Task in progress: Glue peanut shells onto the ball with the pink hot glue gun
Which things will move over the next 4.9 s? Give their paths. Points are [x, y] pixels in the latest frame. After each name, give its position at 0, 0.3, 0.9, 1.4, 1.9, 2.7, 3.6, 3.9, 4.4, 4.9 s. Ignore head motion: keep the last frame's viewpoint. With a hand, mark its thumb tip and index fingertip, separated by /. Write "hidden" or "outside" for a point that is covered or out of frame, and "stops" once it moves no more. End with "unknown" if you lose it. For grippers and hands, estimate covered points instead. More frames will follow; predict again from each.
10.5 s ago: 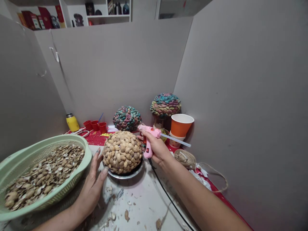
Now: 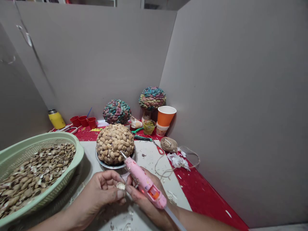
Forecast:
pink hot glue gun: [144, 182] [144, 189] [144, 169] [146, 176] [141, 186] [145, 178] stops
small peanut shell piece: [121, 186] [122, 190] [121, 207] [121, 186] [121, 188] [123, 185] stops
left hand: [126, 193]/[123, 187] [128, 197]/[123, 191] [121, 206]/[122, 202] [124, 184]/[121, 184] [128, 191]/[118, 188] [124, 190]/[122, 184] [125, 188]/[120, 182] [123, 187]/[120, 185] stops
right hand: [126, 187]/[130, 185] [128, 187]/[132, 189] [128, 179]/[131, 183] [130, 182]/[130, 179] [124, 192]/[127, 184] [127, 183]/[132, 186] [128, 182]/[132, 187] [127, 183]/[131, 186] [126, 184]/[131, 187] [127, 185]/[132, 189]

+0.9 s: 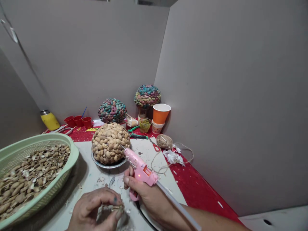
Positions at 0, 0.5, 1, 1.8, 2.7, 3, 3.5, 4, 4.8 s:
pink hot glue gun: [140, 168] [142, 175] [137, 184] [141, 177] [142, 175] [142, 176] [142, 177] [140, 176] [140, 179]
small peanut shell piece: [117, 207] [117, 186] [118, 188] [120, 185] [120, 183] [120, 182] [121, 184] [120, 184] [123, 183]
left hand: [117, 206]/[118, 202] [120, 184]/[117, 184] [124, 191]/[114, 188] [120, 190]/[118, 184] [120, 188]/[117, 182] [119, 187]/[116, 185] [119, 186]/[119, 183] [117, 186]/[117, 183] [120, 189]/[121, 185]
right hand: [124, 179]/[127, 182] [126, 181]/[126, 178] [121, 191]/[123, 183] [123, 183]/[128, 185] [124, 182]/[128, 186] [123, 182]/[128, 186] [122, 184]/[127, 187] [123, 185]/[128, 188] [124, 187]/[130, 186]

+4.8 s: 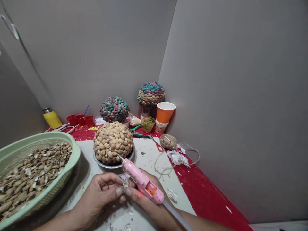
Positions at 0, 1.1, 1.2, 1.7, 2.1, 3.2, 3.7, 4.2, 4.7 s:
pink hot glue gun: [142, 181] [148, 190] [147, 193] [143, 198] stops
small peanut shell piece: [125, 185] [111, 171] [112, 171] [113, 172] [113, 172] [112, 171] [111, 169] [110, 167] [112, 171]
left hand: [122, 191]/[122, 186] [110, 172]/[110, 170] [111, 171]/[111, 169] [115, 175]/[111, 172] [115, 176]/[111, 172] [112, 174]/[109, 172] [111, 170]/[107, 170] [110, 169]/[107, 169] [112, 173]/[109, 172]
right hand: [126, 190]/[132, 188] [133, 196]/[134, 196] [131, 201]/[135, 202] [130, 203]/[142, 207] [130, 201]/[142, 208] [133, 198]/[146, 204] stops

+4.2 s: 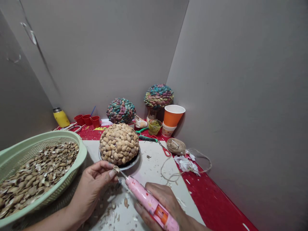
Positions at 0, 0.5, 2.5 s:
pink hot glue gun: [151, 203] [150, 204] [141, 125]
left hand: [116, 171]/[113, 170] [118, 175]/[115, 173] [106, 158]/[113, 153]
right hand: [138, 200]/[152, 211] [139, 203]/[153, 212] [131, 126]/[130, 128]

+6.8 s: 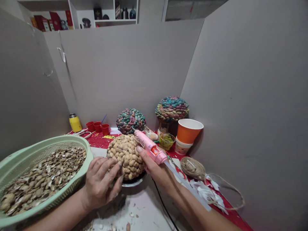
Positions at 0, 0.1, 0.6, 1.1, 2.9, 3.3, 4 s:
pink hot glue gun: [150, 146] [150, 146] [150, 147] [153, 145] hidden [161, 160] [162, 159]
left hand: [117, 174]/[121, 166] [118, 178]/[121, 167] [117, 198]/[122, 185] unknown

